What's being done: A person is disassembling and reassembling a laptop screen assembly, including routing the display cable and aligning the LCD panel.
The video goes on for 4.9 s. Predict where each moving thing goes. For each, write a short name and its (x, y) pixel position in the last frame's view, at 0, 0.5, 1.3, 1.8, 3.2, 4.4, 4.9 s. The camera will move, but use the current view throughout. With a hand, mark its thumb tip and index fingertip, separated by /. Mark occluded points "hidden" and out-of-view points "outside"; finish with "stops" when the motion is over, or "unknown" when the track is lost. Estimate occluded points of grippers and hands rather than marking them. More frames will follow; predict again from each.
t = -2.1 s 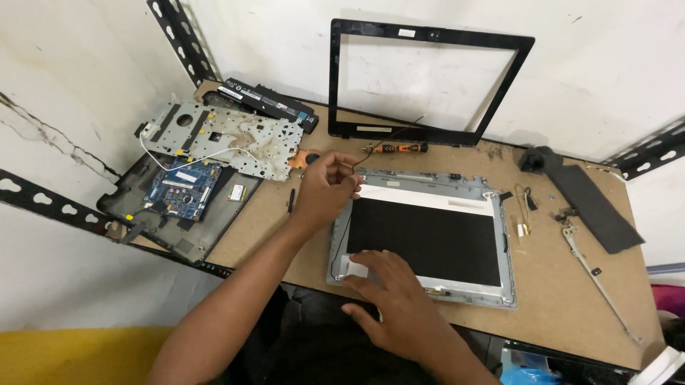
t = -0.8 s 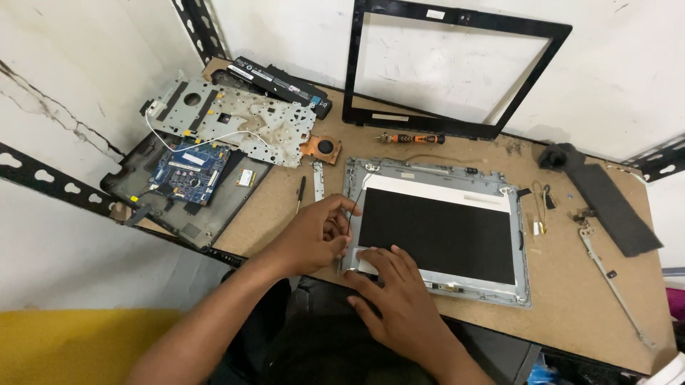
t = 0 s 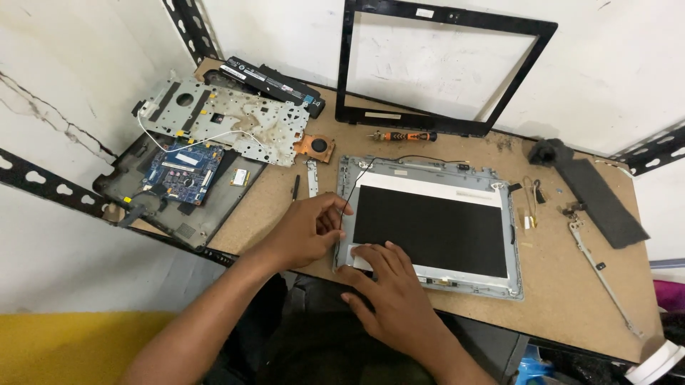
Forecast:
thin black antenna wire: (366, 169) (376, 180) (380, 183) (382, 187) (378, 182) (381, 178) (377, 175)
left hand: (344, 233)/(350, 218) (348, 236)/(351, 227) (350, 233)/(360, 199) (351, 234)/(359, 205) (350, 222)/(352, 208) (350, 216)/(354, 203) (348, 213)/(350, 201)

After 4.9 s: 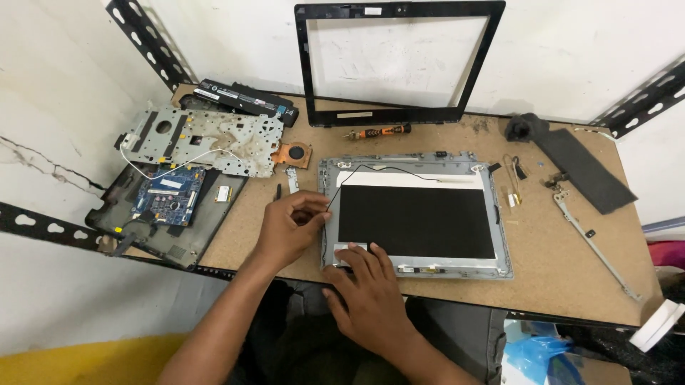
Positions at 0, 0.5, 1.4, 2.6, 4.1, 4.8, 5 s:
left hand: (328, 214)/(329, 202) (332, 212)/(335, 194) (336, 207)/(340, 192) (333, 207)/(335, 196) stops
right hand: (326, 289)/(325, 274) (326, 289)/(325, 274) (326, 290)/(326, 273) (322, 281)/(326, 254) (327, 276)/(329, 247) (322, 276)/(325, 242) (317, 277)/(327, 238)

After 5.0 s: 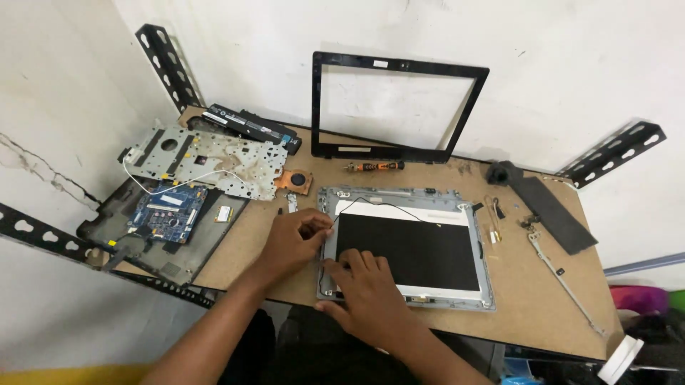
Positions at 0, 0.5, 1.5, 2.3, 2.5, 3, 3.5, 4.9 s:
thin black antenna wire: (350, 204) (351, 206) (352, 228) (353, 227) (352, 225) (351, 227) (352, 228) (347, 214)
right hand: (315, 302)/(325, 264) (313, 295)/(322, 260) (322, 295)/(325, 264) (321, 296)/(326, 263) (324, 299)/(325, 262) (336, 274)/(337, 248) (338, 273)/(330, 258) (338, 278)/(328, 266)

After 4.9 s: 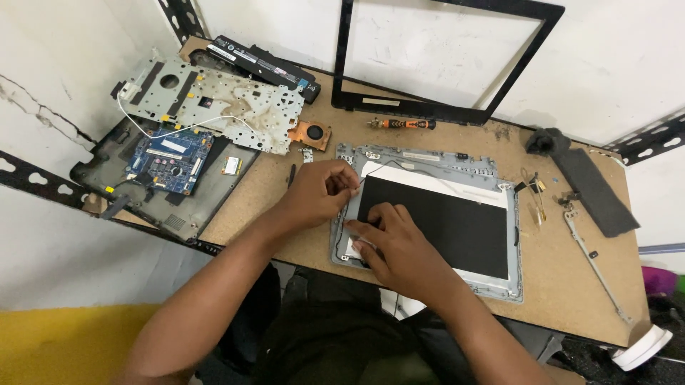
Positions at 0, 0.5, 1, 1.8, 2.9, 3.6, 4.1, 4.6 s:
thin black antenna wire: (369, 173) (365, 170) (363, 171) (359, 174) (360, 164) (366, 157) stops
left hand: (353, 191)/(358, 188) (350, 188)/(354, 186) (350, 188)/(353, 186) (348, 188)/(351, 185) (353, 188)/(353, 181) (349, 209)/(353, 198) stops
right hand: (357, 244)/(345, 229) (355, 244)/(347, 224) (357, 243)/(349, 222) (358, 200)/(373, 214) (364, 166)/(361, 169) stops

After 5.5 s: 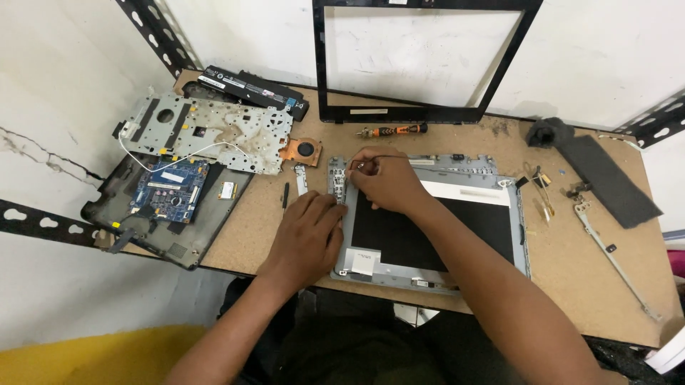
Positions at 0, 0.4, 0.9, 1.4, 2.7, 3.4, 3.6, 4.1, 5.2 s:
left hand: (340, 221)/(347, 209) (340, 222)/(346, 208) (341, 223)/(346, 213) (340, 223)/(345, 217) (340, 222)/(344, 216) (342, 224)/(345, 212) (344, 222)/(345, 209) (342, 216)/(349, 202) (343, 199)/(344, 184)
right hand: (352, 175)/(348, 173) (355, 170)/(350, 164) (354, 168)/(351, 162) (356, 166)/(354, 162) (354, 166)/(352, 164) (354, 169)/(352, 165) (357, 167)/(350, 164) (356, 165)/(353, 157) (354, 166)/(353, 164)

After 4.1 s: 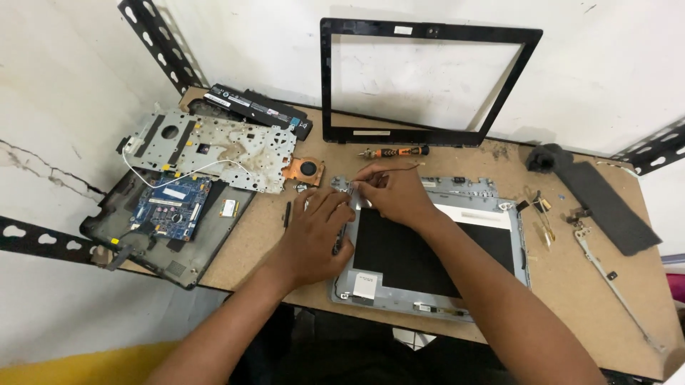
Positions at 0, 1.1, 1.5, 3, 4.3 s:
left hand: (344, 238)/(351, 223) (345, 220)/(347, 205) (343, 221)/(347, 203) (347, 222)/(347, 205) (350, 224)/(359, 198)

